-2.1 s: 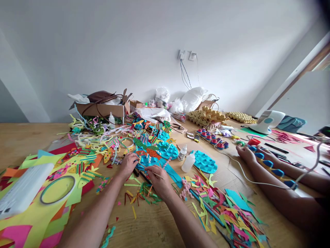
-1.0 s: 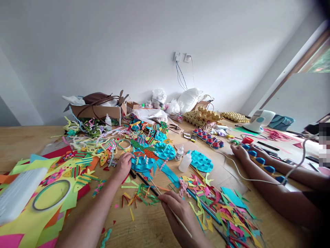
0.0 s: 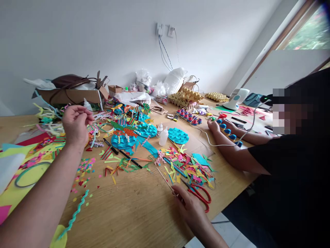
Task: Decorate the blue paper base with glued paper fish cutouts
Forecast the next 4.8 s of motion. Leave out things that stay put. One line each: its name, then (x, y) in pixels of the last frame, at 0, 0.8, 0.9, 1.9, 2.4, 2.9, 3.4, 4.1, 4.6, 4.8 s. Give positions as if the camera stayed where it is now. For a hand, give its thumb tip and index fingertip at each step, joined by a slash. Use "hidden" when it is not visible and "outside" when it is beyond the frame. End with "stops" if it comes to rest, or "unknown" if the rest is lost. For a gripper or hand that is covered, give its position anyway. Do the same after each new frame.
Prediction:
yellow paper fish on a teal spiral stem: (67, 227) (67, 227) (67, 227) (104, 155) (122, 141) (119, 143) (123, 147) (128, 147) (125, 149) (127, 151)
left hand: (88, 115)/(85, 109) (112, 132)/(112, 136) (97, 132)/(103, 125) (27, 150)/(30, 142) (111, 171)/(114, 168) (116, 171)/(115, 174) (112, 173)/(114, 174) (116, 171)/(112, 166) (113, 170)/(116, 174) (112, 172)/(116, 174)
right hand: (177, 196)/(170, 188) (154, 197)/(147, 198) (121, 205)/(114, 210) (102, 172)/(104, 173) (117, 158)/(120, 155) (112, 163)/(116, 161) (112, 162)/(116, 162) (113, 162)/(117, 159) (114, 164)/(115, 164) (113, 167)/(113, 167)

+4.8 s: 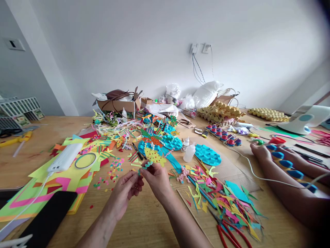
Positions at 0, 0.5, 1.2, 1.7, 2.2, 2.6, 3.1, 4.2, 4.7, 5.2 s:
yellow paper fish on a teal spiral stem: (153, 158) (146, 186) (147, 171) (141, 180) (132, 187) (141, 177) (136, 183) (133, 182) (147, 168) (142, 174)
left hand: (140, 175)/(142, 178) (137, 183)/(137, 187) (140, 186)/(139, 193) (140, 187)/(138, 197) (140, 187)/(135, 200) (142, 190)/(138, 198) (138, 192)/(137, 198) unknown
right hand: (141, 171)/(141, 171) (140, 188)/(138, 191) (142, 187)/(140, 188) (141, 187)/(137, 188) (138, 189)/(133, 191) (141, 188)/(139, 192) (139, 190)/(136, 193) (138, 194)/(138, 194) (142, 184)/(144, 182) (140, 186)/(141, 188)

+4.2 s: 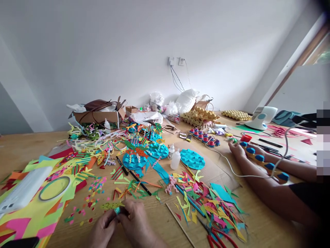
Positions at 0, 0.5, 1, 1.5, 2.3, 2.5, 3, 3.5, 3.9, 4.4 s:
yellow paper fish on a teal spiral stem: (114, 206) (130, 186) (125, 194) (108, 218) (110, 214) (113, 205) (114, 184) (107, 184) (107, 180) (118, 170)
translucent plastic glue bottle: (176, 160) (176, 160) (176, 160) (176, 160) (176, 160) (176, 160) (176, 160) (177, 156) (160, 168) (146, 174)
right hand: (122, 219)/(122, 219) (126, 206)/(127, 204) (123, 209)/(125, 212) (119, 215)/(113, 217) (120, 212)/(115, 215) (128, 212)/(123, 208) (178, 169)/(180, 160) (175, 163)/(177, 160) (160, 177)/(161, 172) (147, 179)/(151, 175)

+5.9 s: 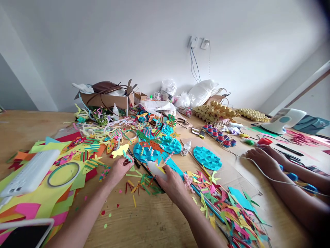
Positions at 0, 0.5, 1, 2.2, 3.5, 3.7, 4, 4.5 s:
yellow paper fish on a teal spiral stem: (121, 152) (119, 153) (126, 151) (127, 144) (128, 138) (131, 139) stops
translucent plastic glue bottle: (156, 170) (148, 168) (157, 169) (156, 177) (151, 172) stops
left hand: (133, 163)/(134, 163) (132, 162)/(131, 163) (129, 158)/(131, 160) (129, 158)/(128, 164) (133, 153)/(134, 158) (135, 154)/(136, 159) stops
right hand: (158, 175)/(161, 171) (150, 174)/(154, 166) (159, 176)/(161, 173) (158, 181)/(159, 176) (156, 175)/(159, 172) (158, 175)/(162, 173) (158, 175)/(161, 172) (158, 174)/(160, 169)

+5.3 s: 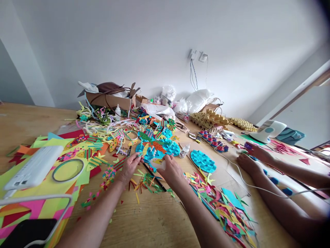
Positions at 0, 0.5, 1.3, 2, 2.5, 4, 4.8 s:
yellow paper fish on a teal spiral stem: (144, 150) (135, 153) (153, 163) (154, 165) (155, 167) (157, 168) (157, 168)
translucent plastic glue bottle: (159, 165) (163, 161) (162, 159) (162, 156) (161, 155) stops
left hand: (142, 157)/(144, 157) (143, 159)/(145, 163) (147, 172)/(150, 166) (147, 172)/(150, 167) stops
right hand: (160, 168)/(162, 162) (159, 165)/(162, 157) (157, 163)/(160, 154) (156, 159)/(160, 157) (155, 157)/(160, 156) stops

